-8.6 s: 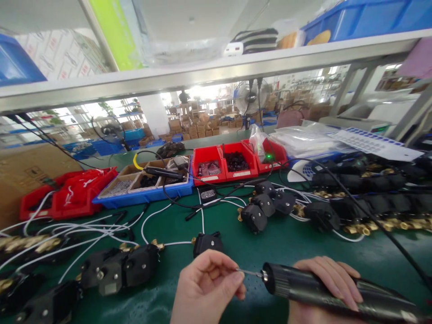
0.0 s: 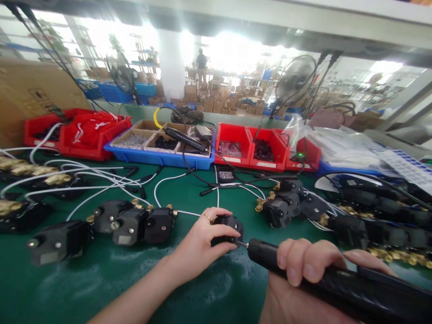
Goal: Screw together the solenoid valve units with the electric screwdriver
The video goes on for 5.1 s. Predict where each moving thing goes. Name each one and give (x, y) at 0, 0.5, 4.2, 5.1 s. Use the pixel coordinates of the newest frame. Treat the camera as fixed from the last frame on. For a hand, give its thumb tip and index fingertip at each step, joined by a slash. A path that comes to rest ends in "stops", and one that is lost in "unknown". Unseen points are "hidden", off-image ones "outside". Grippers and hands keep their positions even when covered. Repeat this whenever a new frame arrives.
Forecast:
black solenoid valve unit with white cable: (226, 230) (226, 231) (271, 230) (271, 230)
black solenoid valve unit with white cable: (159, 225) (159, 225) (239, 252) (243, 248)
left hand: (233, 246)/(240, 238) (234, 247)/(239, 239) (243, 267)/(256, 257) (224, 172)/(225, 176)
right hand: outside/(330, 277) (405, 317)/(327, 266) unknown

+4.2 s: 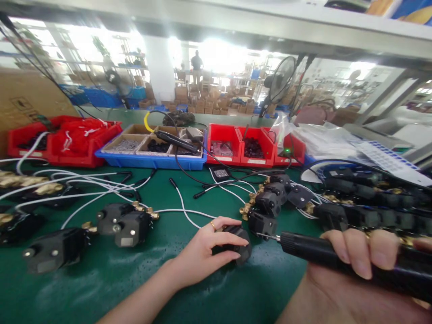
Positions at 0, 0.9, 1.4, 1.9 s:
left hand: (238, 258)/(249, 247) (217, 171)/(218, 175) (224, 172)/(223, 173) (225, 170)/(221, 171)

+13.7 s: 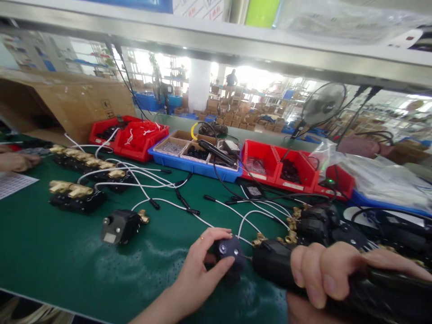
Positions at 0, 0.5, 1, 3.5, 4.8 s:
black electric screwdriver: (337, 280) (291, 244) (282, 244) (316, 303) (220, 229)
black solenoid valve unit with white cable: (228, 256) (228, 256) (230, 256) (246, 255) hidden
black solenoid valve unit with white cable: (121, 227) (121, 227) (121, 227) (195, 271) (207, 268)
left hand: (232, 261)/(232, 243) (233, 256)/(237, 241) (236, 254)/(239, 239) (202, 299)/(208, 249) (210, 256)/(211, 247)
right hand: outside/(372, 264) (331, 243)/(299, 218) (332, 250)/(292, 222) (409, 296)/(350, 273) (225, 221)/(216, 207)

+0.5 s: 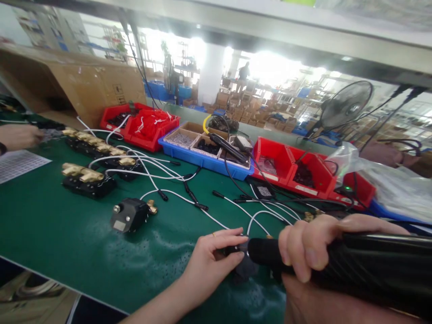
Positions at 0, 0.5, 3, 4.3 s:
black electric screwdriver: (341, 262) (329, 261) outside (265, 238)
black solenoid valve unit with white cable: (241, 257) (243, 257) (259, 258) hidden
black solenoid valve unit with white cable: (130, 215) (130, 215) (204, 268) (218, 267)
left hand: (244, 256)/(248, 242) (247, 255)/(251, 239) (210, 296)/(218, 246) (220, 254)/(221, 244)
right hand: (410, 272)/(351, 232) (417, 283)/(342, 236) unknown

